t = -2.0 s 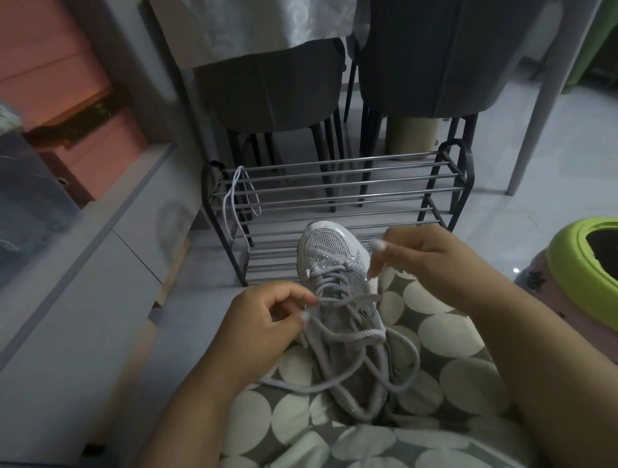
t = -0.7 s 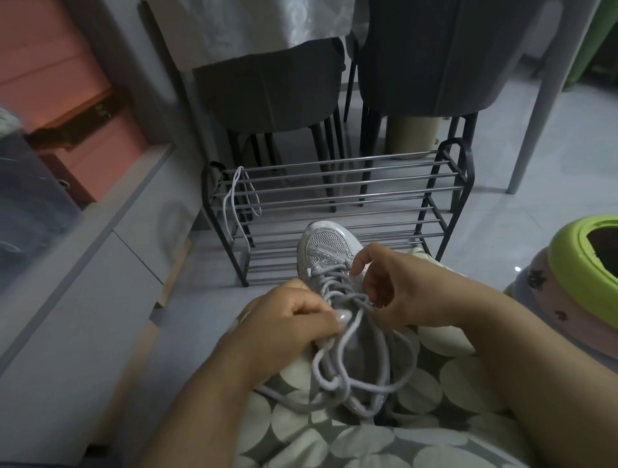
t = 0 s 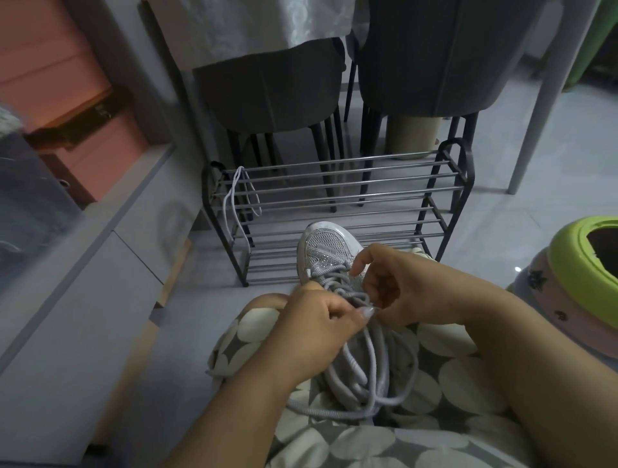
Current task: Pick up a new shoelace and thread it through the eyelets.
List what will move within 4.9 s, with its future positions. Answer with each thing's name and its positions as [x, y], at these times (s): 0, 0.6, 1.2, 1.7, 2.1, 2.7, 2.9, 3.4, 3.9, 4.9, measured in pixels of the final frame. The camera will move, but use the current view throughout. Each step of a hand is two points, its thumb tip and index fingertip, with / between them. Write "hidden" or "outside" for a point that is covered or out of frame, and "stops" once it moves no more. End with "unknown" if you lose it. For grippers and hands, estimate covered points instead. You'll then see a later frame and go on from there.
grey shoelace: [362, 352] [355, 353] [365, 354] [367, 359] [356, 349] [349, 316] [369, 283] [340, 297] [350, 337] [343, 348]
left hand: [372, 304]/[359, 334] [349, 309]/[335, 346] [367, 360]/[354, 342] [350, 374]/[348, 355] [353, 320]/[346, 298] [352, 272]/[334, 256] [313, 262]/[309, 249] [323, 316]/[334, 293] [339, 346]/[350, 336] [344, 317]/[309, 296]
right hand: [373, 320]/[349, 276] [372, 313]/[351, 280] [382, 323]/[368, 310] [374, 318]/[367, 315] [350, 301]/[345, 295] [335, 343]/[343, 346] [399, 307]/[406, 310] [371, 265]/[351, 279] [355, 322]/[360, 319] [367, 358]/[356, 339]

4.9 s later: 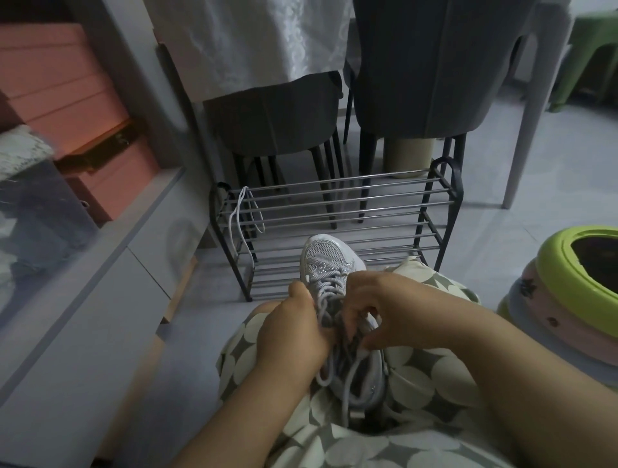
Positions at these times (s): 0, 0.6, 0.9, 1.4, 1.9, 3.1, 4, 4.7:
grey mesh sneaker: [341, 326] [341, 328] [341, 328] [341, 328] [341, 328] [343, 326] [337, 280] [347, 281]
grey shoelace: [338, 345] [334, 349] [333, 350] [345, 340] [344, 333] [338, 323] [337, 271] [349, 275]
left hand: [339, 318]/[307, 299] [327, 361]/[315, 345] [336, 380]/[319, 358] [354, 353]/[351, 381] [345, 368]/[352, 374] [330, 311]/[310, 316] [314, 244]/[305, 266] [330, 259]/[329, 271]
right hand: [359, 353]/[348, 335] [349, 376]/[338, 357] [348, 377]/[333, 361] [342, 327]/[342, 325] [345, 307]/[370, 324] [335, 322]/[352, 302] [360, 247]/[363, 254] [367, 262]/[369, 269]

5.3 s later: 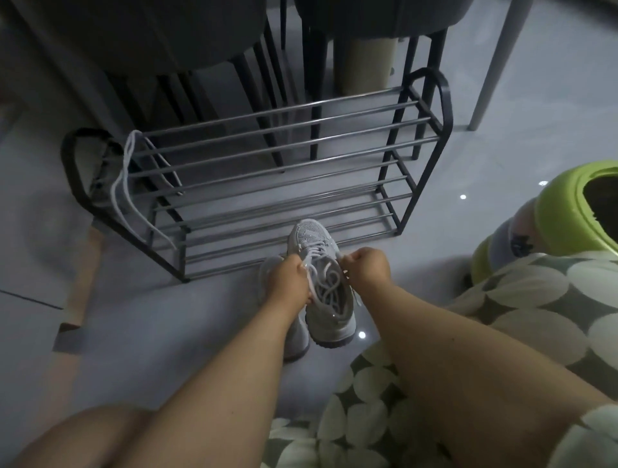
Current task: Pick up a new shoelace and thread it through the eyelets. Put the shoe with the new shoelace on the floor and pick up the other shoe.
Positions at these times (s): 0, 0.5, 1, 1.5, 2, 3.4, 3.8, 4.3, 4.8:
grey mesh sneaker: [323, 282] [326, 285] [334, 285] [334, 288] [334, 299] [334, 299] [334, 299] hidden hidden
grey shoelace: [325, 276] [329, 278] [336, 279] [334, 280] hidden [338, 314] [338, 314] hidden hidden
grey mesh sneaker: [288, 323] [288, 323] [288, 323] [288, 323] [284, 317] [287, 285] [274, 249] [299, 309] [313, 334]
left hand: [298, 267]/[303, 277] [311, 275]/[315, 282] [324, 279]/[322, 285] [320, 282]/[319, 289] [286, 265]/[285, 274] [254, 267]/[260, 274] [208, 242]/[225, 262] [240, 423]/[242, 449] outside
right hand: [333, 252]/[345, 270] [339, 263]/[346, 279] [349, 271]/[356, 283] [346, 275]/[353, 286] [311, 257]/[317, 270] [292, 254]/[303, 258] [300, 231]/[310, 247] [374, 407]/[387, 437] outside

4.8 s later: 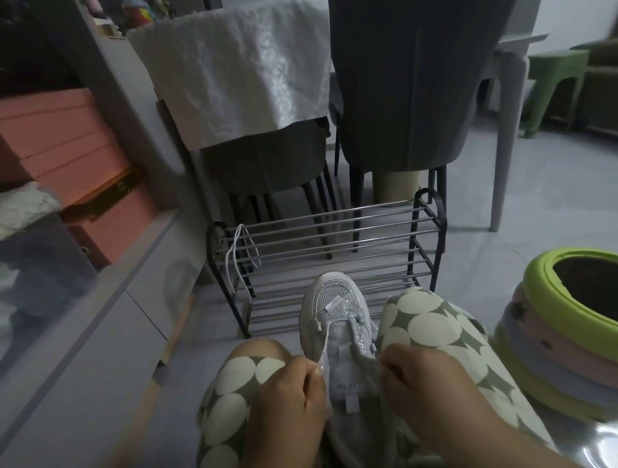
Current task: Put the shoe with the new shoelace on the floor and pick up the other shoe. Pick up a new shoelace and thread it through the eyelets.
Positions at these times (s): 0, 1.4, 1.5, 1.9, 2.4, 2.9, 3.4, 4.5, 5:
grey mesh sneaker: [346, 369] [328, 362] [328, 364] [334, 367] [333, 355] stops
grey shoelace: [239, 255] [239, 255] [239, 255] [239, 255] [239, 255] [239, 249] [256, 241] [280, 216] [320, 250]
left hand: [318, 366]/[314, 368] [306, 354]/[299, 357] [304, 361]/[296, 363] [304, 340]/[291, 358] [241, 270]/[246, 275] [240, 258]/[238, 263] [255, 226]/[260, 231] [243, 157]/[264, 173] [300, 241]/[308, 253]
right hand: [371, 355]/[387, 367] [337, 330]/[354, 337] [339, 330]/[357, 339] [338, 329]/[358, 328] [288, 253]/[311, 267] [290, 241]/[308, 256] [292, 240]/[309, 255] [315, 244]/[314, 255] [337, 247]/[334, 249]

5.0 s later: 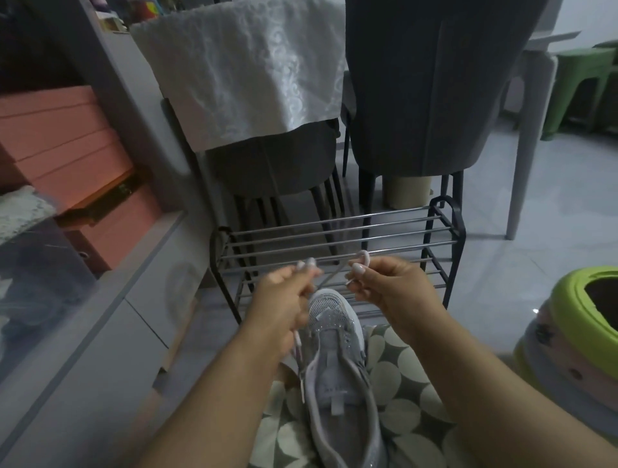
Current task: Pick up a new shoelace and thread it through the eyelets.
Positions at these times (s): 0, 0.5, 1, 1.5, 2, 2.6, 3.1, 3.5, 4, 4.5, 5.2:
grey mesh sneaker: [337, 383] [337, 383] [338, 394] [341, 394] [343, 393] stops
grey shoelace: [333, 270] [340, 292] [337, 311] [330, 317] [322, 325] [317, 331] [340, 319] [335, 321] [337, 322] [339, 322] [342, 325]
left hand: [312, 262]/[320, 275] [338, 287]/[346, 305] [341, 322]/[330, 344] [353, 347]/[340, 340] [350, 346]/[349, 336] [319, 320]/[341, 340] [335, 334]/[346, 339] [355, 344]/[350, 336] [351, 341]/[344, 338] [333, 336]/[334, 344] [340, 334]/[326, 349]
right hand: [353, 270]/[349, 272] [349, 279]/[350, 292] [342, 297]/[351, 306] [338, 309]/[359, 314] [343, 324]/[362, 322] [321, 329]/[343, 327] [352, 343]/[339, 326] [356, 346]/[342, 327] [366, 346]/[345, 330] [366, 350]/[352, 329] [371, 351]/[347, 329]

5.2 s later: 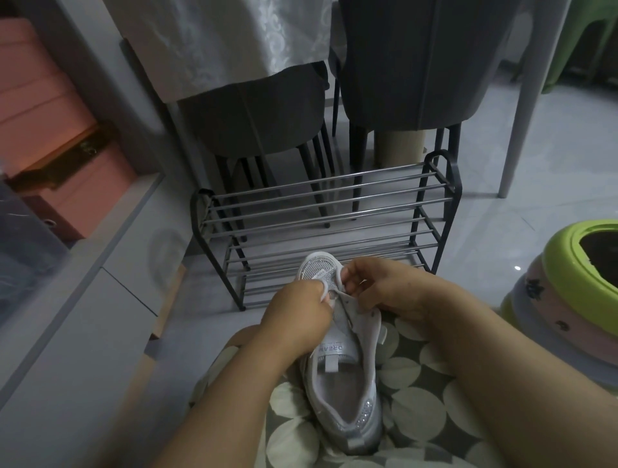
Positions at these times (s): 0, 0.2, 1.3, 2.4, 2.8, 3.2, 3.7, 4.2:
grey shoelace: [333, 287] [329, 290] [297, 294] [291, 286] [292, 285] stops
left hand: [332, 296]/[317, 311] [328, 305]/[314, 317] [254, 244]/[266, 235] [294, 274]/[297, 277] [298, 281]/[302, 283] [302, 281]/[302, 285] [302, 282]/[301, 285] [302, 284]/[299, 290]
right hand: [364, 312]/[338, 290] [365, 314]/[338, 291] [342, 308]/[332, 320] [295, 284]/[335, 302] [311, 259]/[332, 301] [320, 252]/[314, 300] [324, 267]/[315, 299] [322, 269]/[313, 296]

